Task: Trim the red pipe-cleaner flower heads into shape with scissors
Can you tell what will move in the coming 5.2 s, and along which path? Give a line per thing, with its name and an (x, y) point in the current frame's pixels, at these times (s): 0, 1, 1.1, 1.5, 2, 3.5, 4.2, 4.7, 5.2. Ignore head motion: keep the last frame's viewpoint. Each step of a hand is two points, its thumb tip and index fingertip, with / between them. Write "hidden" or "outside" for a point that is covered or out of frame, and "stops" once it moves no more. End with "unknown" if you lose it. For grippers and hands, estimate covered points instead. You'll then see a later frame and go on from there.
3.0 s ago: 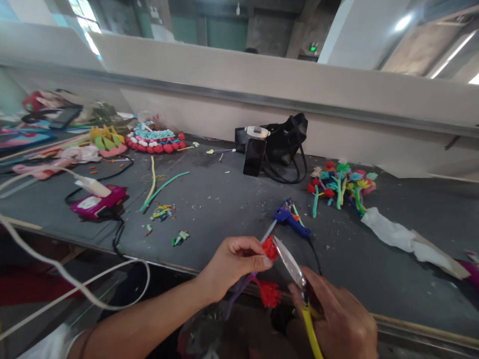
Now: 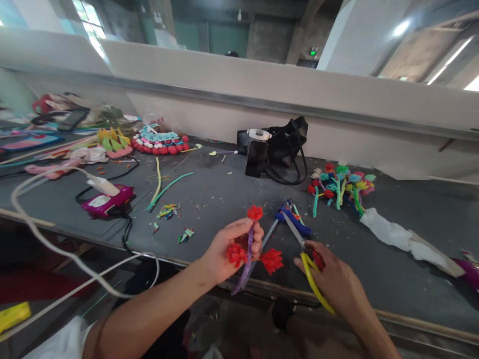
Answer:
red pipe-cleaner flower sprig with purple stem: (251, 249) (260, 224) (261, 223) (256, 225) (264, 228) (256, 227) stops
scissors with red and yellow handles: (308, 256) (285, 251) stops
left hand: (255, 222)/(257, 232) (248, 214)/(248, 211) (254, 221)/(255, 215) (261, 216)/(264, 222) (271, 231)/(267, 237) (270, 237)/(263, 233) (268, 233)/(263, 233) (265, 229)/(261, 231) (269, 232)/(262, 230)
right hand: (300, 257)/(305, 248) (260, 229)/(258, 233) (260, 227)/(258, 229) (255, 235)/(252, 237) (267, 233)/(271, 230) (281, 239)/(281, 239) (285, 236)/(283, 240) (307, 234)/(299, 237) (283, 240)/(279, 235)

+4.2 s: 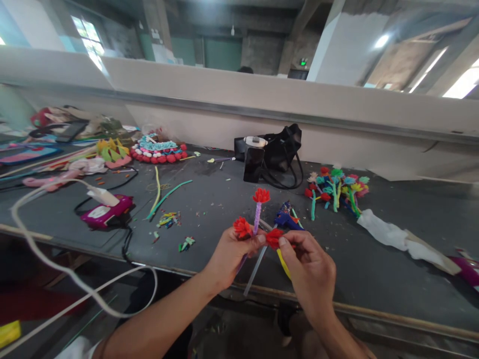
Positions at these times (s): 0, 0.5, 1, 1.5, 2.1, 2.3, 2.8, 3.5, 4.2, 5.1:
right hand: (285, 240)/(283, 245) (306, 237)/(299, 241) (283, 244)/(279, 239) (283, 245)/(278, 247) (298, 244)/(296, 252) (300, 242)/(300, 250) (289, 247)/(288, 243) (292, 244)/(288, 235) (287, 251)/(284, 256) (317, 239)/(314, 242)

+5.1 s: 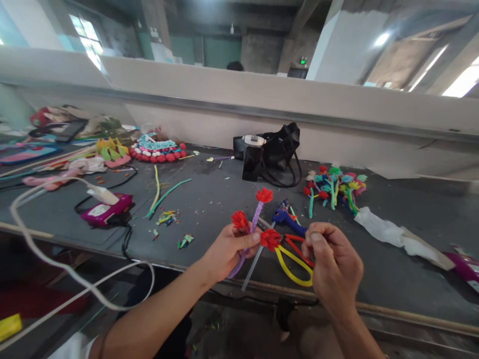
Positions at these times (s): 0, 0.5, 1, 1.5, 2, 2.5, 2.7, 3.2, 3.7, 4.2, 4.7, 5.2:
red pipe-cleaner flower sprig with purple stem: (252, 230) (252, 231) (253, 232) (258, 235) (268, 237) (270, 236) (270, 238) (259, 229) (266, 236) (265, 242) (261, 250) (256, 249)
left hand: (264, 236)/(259, 237) (263, 237)/(259, 234) (266, 239)/(260, 237) (270, 239)/(269, 237) (267, 245)/(274, 250) (267, 247)/(275, 234) (266, 247)/(278, 242) (260, 230)/(259, 232) (267, 238)/(268, 234) (271, 263)/(273, 224) (255, 226)/(264, 226) (257, 224)/(258, 226)
right hand: (313, 235)/(310, 238) (302, 237)/(297, 241) (296, 236)/(292, 244) (302, 244)/(299, 260) (273, 249)/(274, 235) (277, 249)/(274, 241) (274, 251)/(271, 243) (287, 242)/(285, 237) (257, 261)/(251, 260) (261, 267)/(260, 281) (265, 275)/(266, 295) (263, 278)/(265, 300)

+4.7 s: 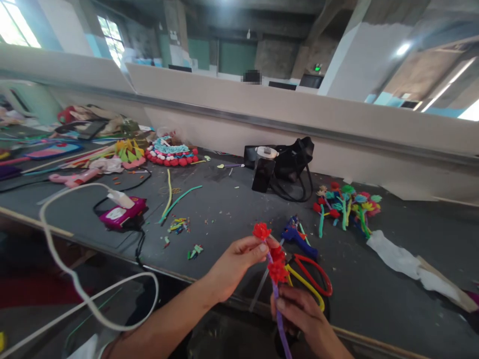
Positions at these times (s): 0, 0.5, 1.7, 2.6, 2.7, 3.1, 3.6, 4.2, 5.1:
red pipe-cleaner flower sprig with purple stem: (273, 271) (268, 270) (268, 251) (279, 268) (278, 268) (275, 262) (272, 259) stops
left hand: (269, 247)/(277, 247) (272, 247)/(272, 247) (282, 261)/(287, 270) (294, 281)/(286, 288) (293, 280)/(287, 284) (289, 270)/(286, 277) (287, 264)/(285, 275) (286, 265)/(285, 272) (285, 265)/(280, 270)
right hand: (275, 298)/(275, 318) (273, 301)/(274, 323) (278, 283)/(276, 302) (296, 263)/(296, 273) (297, 263)/(296, 272) (292, 265)/(294, 277) (291, 264)/(292, 272) (288, 261)/(286, 264) (284, 265)/(285, 276)

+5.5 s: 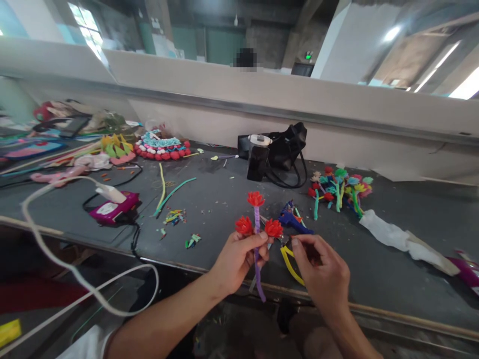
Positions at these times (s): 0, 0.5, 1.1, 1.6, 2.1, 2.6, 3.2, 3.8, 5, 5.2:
red pipe-cleaner flower sprig with purple stem: (257, 231) (250, 224) (262, 234) (266, 237) (265, 237) (264, 236) (255, 227) (257, 229) (239, 218) (244, 221)
scissors with red and yellow handles: (287, 249) (287, 249) (287, 249) (287, 249) (287, 249) (287, 249) (287, 249) (287, 249) (320, 293) (326, 300)
left hand: (269, 234)/(272, 243) (260, 228)/(263, 241) (274, 238)/(268, 253) (279, 244)/(269, 253) (278, 243)/(265, 255) (276, 241)/(268, 252) (265, 229)/(269, 244) (266, 233)/(270, 247) (250, 222)/(236, 239) (255, 225)/(240, 243)
right hand: (295, 243)/(294, 246) (295, 255)/(296, 244) (286, 246)/(284, 246) (286, 246)/(285, 252) (282, 248)/(281, 252) (282, 246)/(281, 252) (290, 247)/(285, 246) (283, 246)/(281, 244) unknown

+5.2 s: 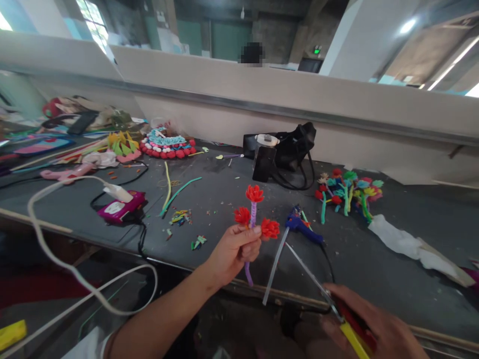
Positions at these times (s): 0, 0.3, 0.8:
left hand: (264, 231)/(248, 248) (268, 233)/(253, 249) (271, 237)/(250, 251)

